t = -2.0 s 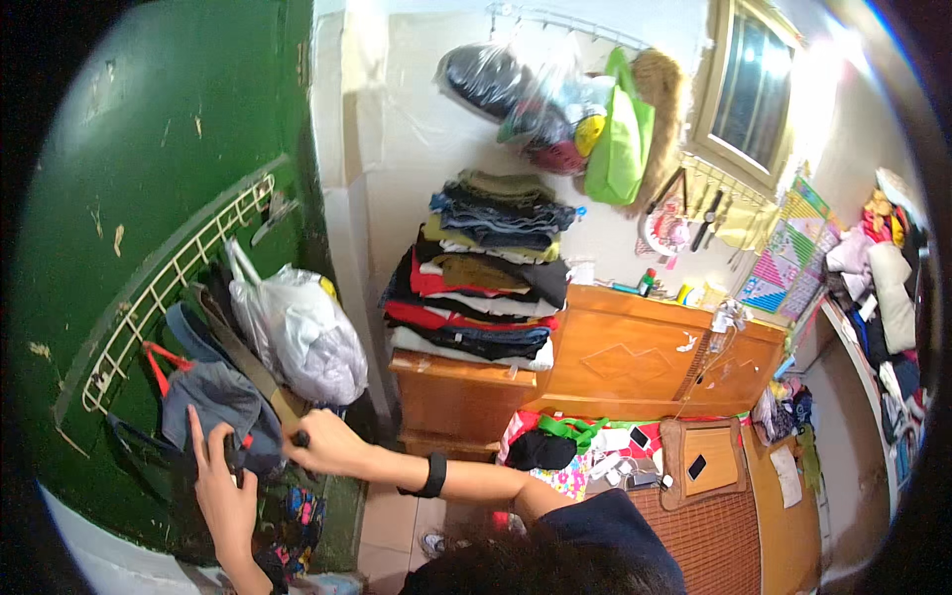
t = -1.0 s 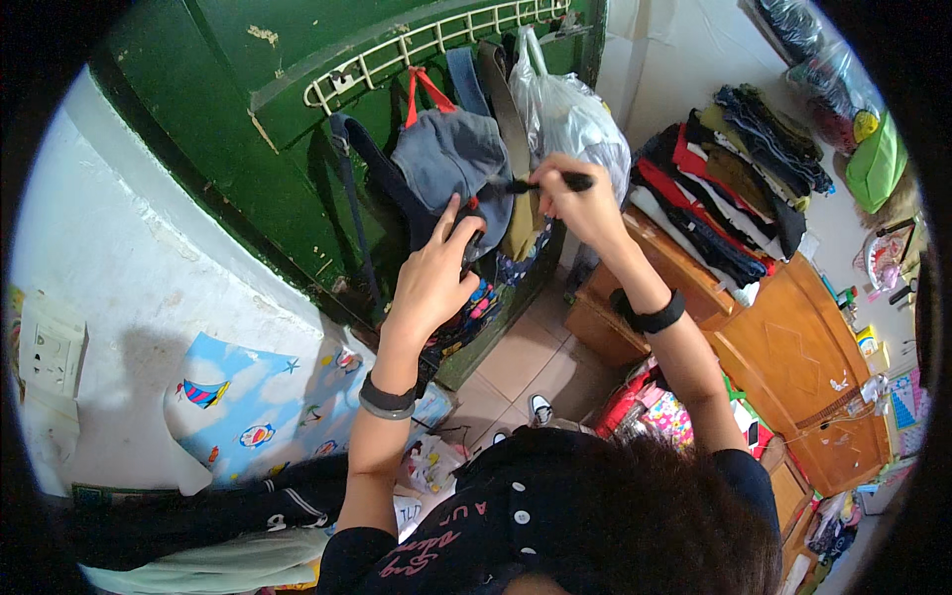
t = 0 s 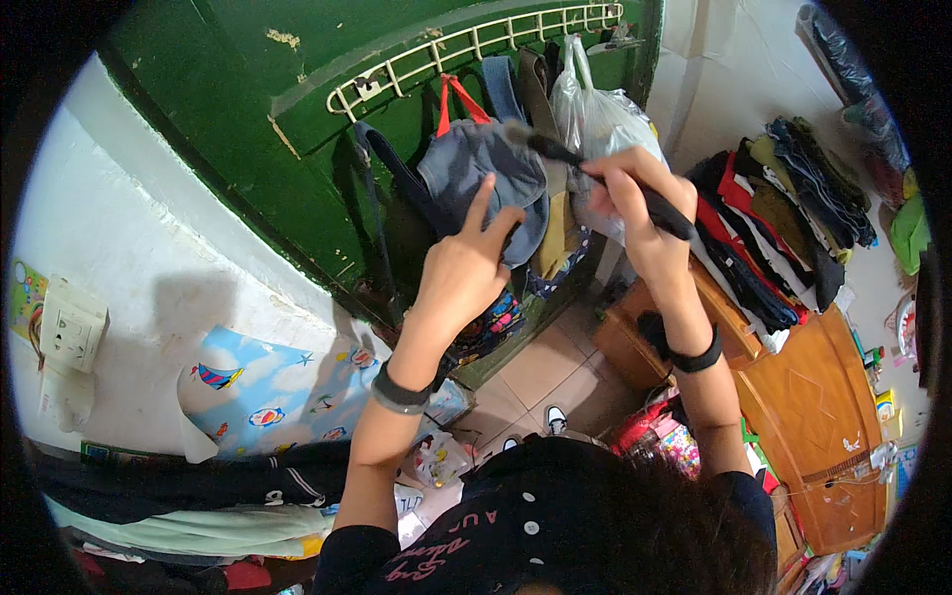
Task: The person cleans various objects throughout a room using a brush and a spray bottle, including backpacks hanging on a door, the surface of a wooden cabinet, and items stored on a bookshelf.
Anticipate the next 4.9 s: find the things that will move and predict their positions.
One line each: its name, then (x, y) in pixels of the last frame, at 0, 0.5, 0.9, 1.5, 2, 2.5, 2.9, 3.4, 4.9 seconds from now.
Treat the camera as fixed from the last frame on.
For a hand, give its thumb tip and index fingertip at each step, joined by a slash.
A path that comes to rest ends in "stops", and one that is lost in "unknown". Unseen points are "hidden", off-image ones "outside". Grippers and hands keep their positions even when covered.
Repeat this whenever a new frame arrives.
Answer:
black-handled cleaning brush: (595, 174) (578, 126) (571, 88) (516, 76) (504, 75) (480, 66) (491, 51) (469, 66) (602, 147)
left hand: (496, 266)/(512, 223) (446, 279)/(475, 251) (448, 279)/(475, 251) (451, 278)/(477, 249) (453, 275)/(478, 247) (453, 278)/(479, 248) (455, 277)/(481, 249) (455, 277)/(481, 247) (478, 285)/(507, 244)
right hand: (612, 169)/(598, 174) (591, 110)/(574, 129) (558, 70)/(559, 83) (491, 49)/(506, 61) (476, 48)/(497, 61) (449, 44)/(479, 53) (463, 26)/(500, 34) (430, 49)/(470, 54) (603, 121)/(595, 144)

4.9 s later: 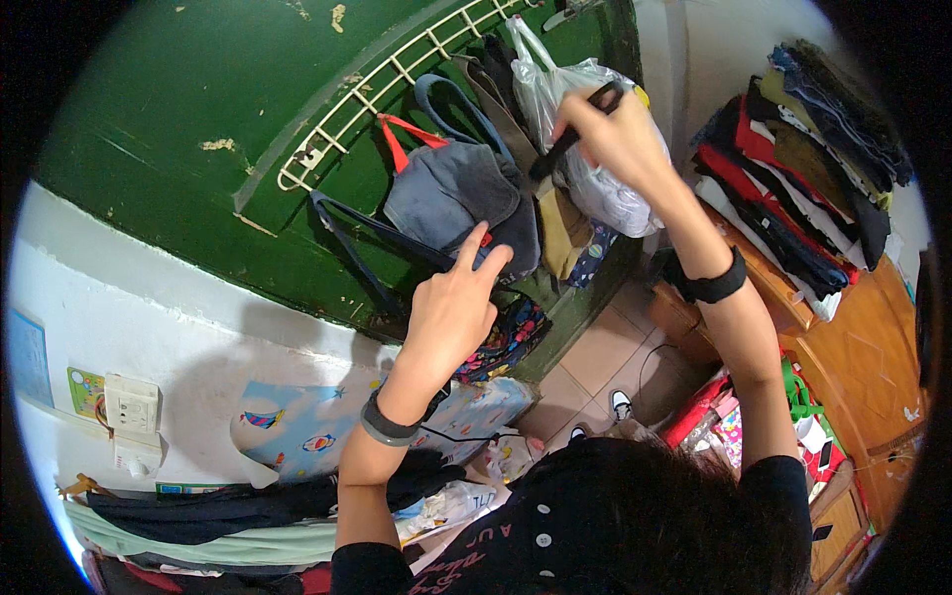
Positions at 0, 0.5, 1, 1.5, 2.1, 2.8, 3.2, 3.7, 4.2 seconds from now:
black-handled cleaning brush: (573, 134) (597, 152) (555, 195) (558, 209) (542, 208) (519, 107) (523, 106) (499, 89) (501, 70)
gray-blue backpack with red loop: (464, 205) (470, 212) (456, 221) stops
left hand: (479, 304)/(500, 259) (456, 252)/(496, 212) (402, 283)/(435, 247) (397, 290)/(428, 255) (396, 299)/(424, 262) (399, 304)/(428, 265) (403, 302)/(429, 264) (406, 308)/(430, 267) (413, 301)/(438, 261)
right hand: (564, 105)/(565, 132) (604, 132)/(586, 153) (549, 183)/(547, 206) (557, 192)/(560, 209) (539, 192)/(545, 218) (545, 71)/(520, 97) (526, 76)/(514, 101) (498, 61)/(488, 91) (499, 32)/(493, 60)

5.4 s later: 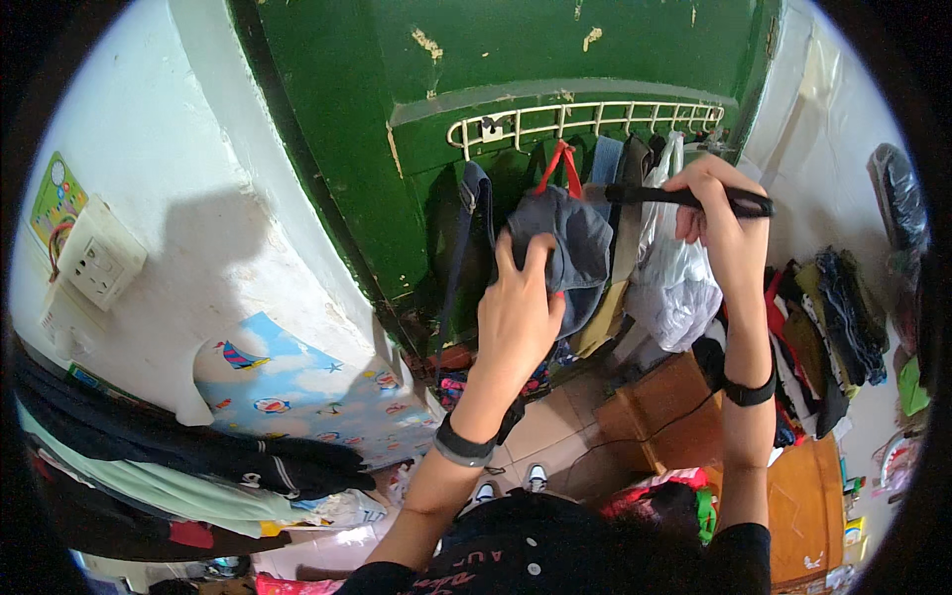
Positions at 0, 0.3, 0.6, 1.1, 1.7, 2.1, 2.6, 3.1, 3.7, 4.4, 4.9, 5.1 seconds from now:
black-handled cleaning brush: (672, 196) (700, 194) (606, 166) (544, 133) (552, 136) (534, 167) (548, 197) (557, 250) (556, 391) (512, 367) (505, 367) (558, 394)
small dark spray bottle: hidden hidden hidden hidden hidden hidden hidden hidden (465, 452) (417, 453) (445, 452) (458, 443)
gray-blue backpack with red loop: (562, 253) (569, 261) (569, 267) (568, 265) (572, 270) (567, 271) (567, 274) (546, 277) (556, 261) stops
left hand: (548, 296)/(544, 248) (612, 351)/(622, 296) (624, 332)/(629, 285) (632, 329)/(637, 282) (633, 331)/(636, 282) (632, 329)/(634, 278) (628, 331)/(631, 287) (619, 359)/(627, 314) (480, 453)/(479, 420) (434, 445)/(428, 412) (466, 444)/(467, 409) (475, 443)/(481, 409)
right hand: (695, 169)/(676, 192) (737, 167)/(707, 187) (593, 138)/(597, 156) (510, 101)/(541, 130) (514, 92)/(545, 123) (488, 142)/(533, 151) (508, 177)/(550, 198) (528, 229)/(546, 236) (547, 383)/(549, 382) (506, 363)/(507, 358) (498, 372)/(504, 362) (555, 398)/(550, 394)

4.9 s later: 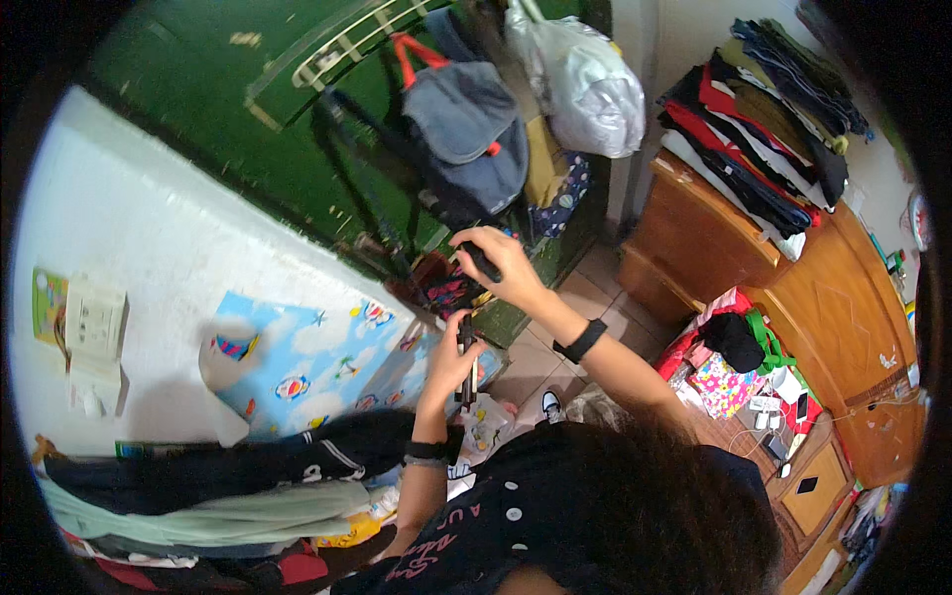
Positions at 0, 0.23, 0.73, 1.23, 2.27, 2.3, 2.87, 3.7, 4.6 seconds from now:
black-handled cleaning brush: (466, 247) (520, 244) (683, 86) (655, 22) (615, 26) (622, 17) (722, 81) (746, 154) (753, 159)
small dark spray bottle: (466, 361) (474, 348) (549, 290) (550, 278) (548, 240) (550, 225) (507, 73) (523, 93) (485, 63)
left hand: (481, 345)/(468, 313) (491, 342)/(482, 308) (570, 294)/(557, 254) (572, 283)/(556, 250) (567, 250)/(552, 212) (570, 235)/(554, 196) (522, 76)/(488, 34) (538, 100)/(503, 62) (501, 64)/(473, 24)
right hand: (462, 254)/(462, 243) (518, 249)/(513, 248) (705, 92)/(694, 97) (654, 16)/(647, 30) (624, 6)/(624, 25) (618, 13)/(618, 31) (755, 82)/(742, 94) (774, 148)/(761, 155) (770, 152)/(755, 157)

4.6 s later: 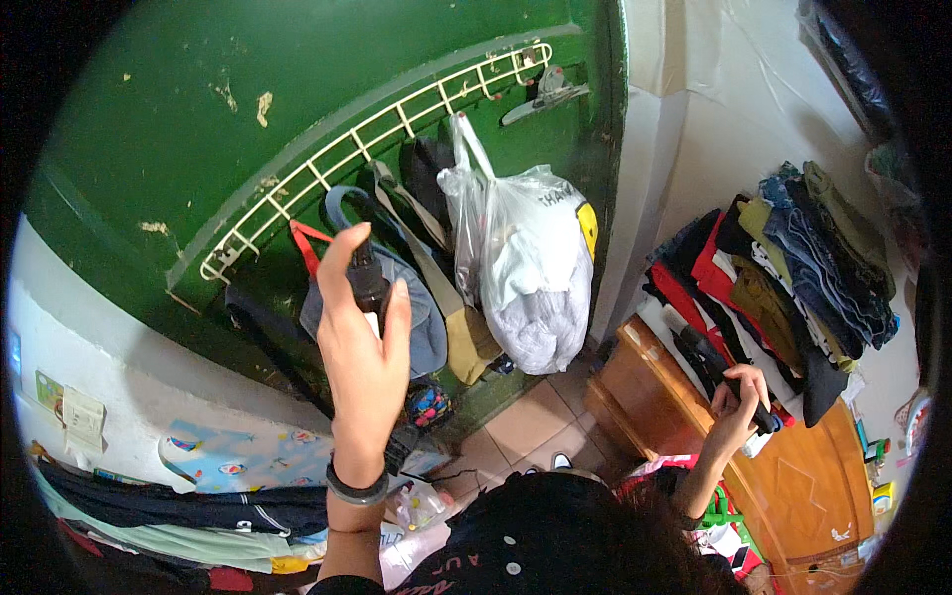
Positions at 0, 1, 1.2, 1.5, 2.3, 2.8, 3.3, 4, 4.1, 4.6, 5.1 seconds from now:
black-handled cleaning brush: (726, 379) (583, 134) (621, 121) (640, 147) (632, 210) (589, 190) (567, 216) (605, 21) (597, 8) (575, 11) (596, 11)
small dark spray bottle: (367, 287) (504, 361) (517, 353) (558, 355) hidden hidden hidden (434, 383) (403, 400) (385, 420) (373, 430)
stuffed white plastic bag: (535, 271) (548, 268) (564, 257) (568, 257) (570, 233) (558, 234) (556, 234) (536, 235) stops
left hand: (395, 279)/(361, 227) (522, 372)/(510, 322) (533, 366)/(523, 320) (562, 363)/(566, 325) (644, 252)/(650, 236) (631, 263)/(643, 244) (659, 257)/(652, 254) (454, 388)/(436, 345) (424, 404)/(402, 362) (409, 421)/(379, 382) (394, 429)/(364, 395)
right hand: (751, 374)/(730, 377) (588, 91)/(583, 119) (624, 92)/(623, 111) (660, 119)/(648, 138) (640, 185)/(630, 199) (593, 165)/(585, 184) (567, 190)/(565, 215) (608, 1)/(616, 11) outside/(606, 4) outside/(584, 11) outside/(610, 9)

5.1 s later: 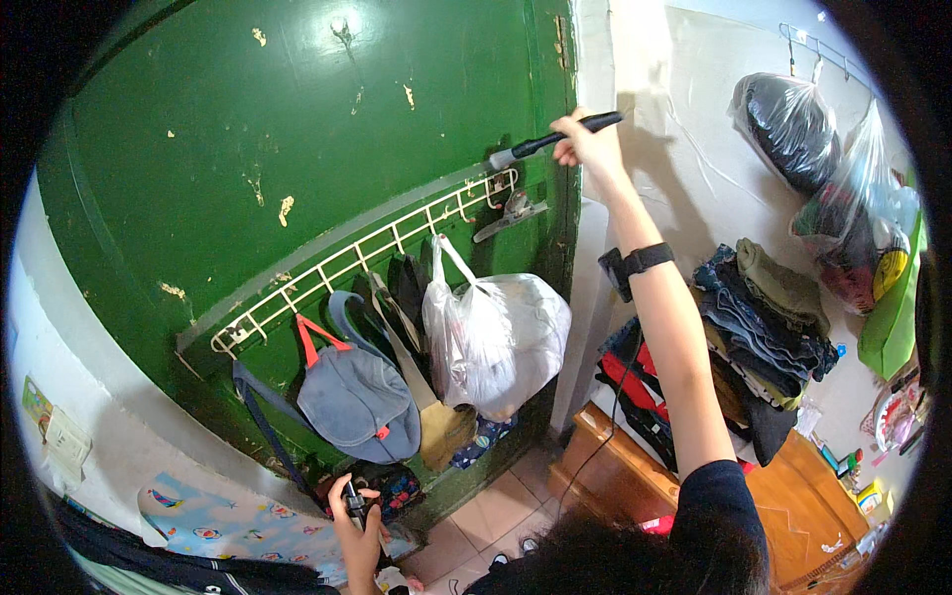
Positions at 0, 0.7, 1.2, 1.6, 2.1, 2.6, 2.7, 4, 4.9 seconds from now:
black-handled cleaning brush: (555, 137) (502, 158) (417, 190) (275, 266) (217, 314) (224, 285) (349, 218) (607, 261) (615, 307)
small dark spray bottle: (355, 506) (375, 511) (378, 518) (361, 541) (352, 563) (359, 557) (361, 549) (168, 357) (285, 276)
left hand: (375, 506)/(348, 475) (392, 511)/(367, 478) (397, 521)/(369, 488) (379, 540)/(349, 512) (365, 557)/(333, 534) (368, 546)/(336, 521) (370, 541)/(338, 516) (183, 349)/(147, 330) (299, 284)/(271, 244)
right hand: (557, 123)/(567, 134) (495, 147)/(507, 158) (411, 173)/(428, 188) (262, 255)/(282, 256) (211, 303)/(228, 308) (213, 279)/(230, 281) (341, 200)/(359, 208) (617, 246)/(632, 268) (620, 297)/(632, 307)

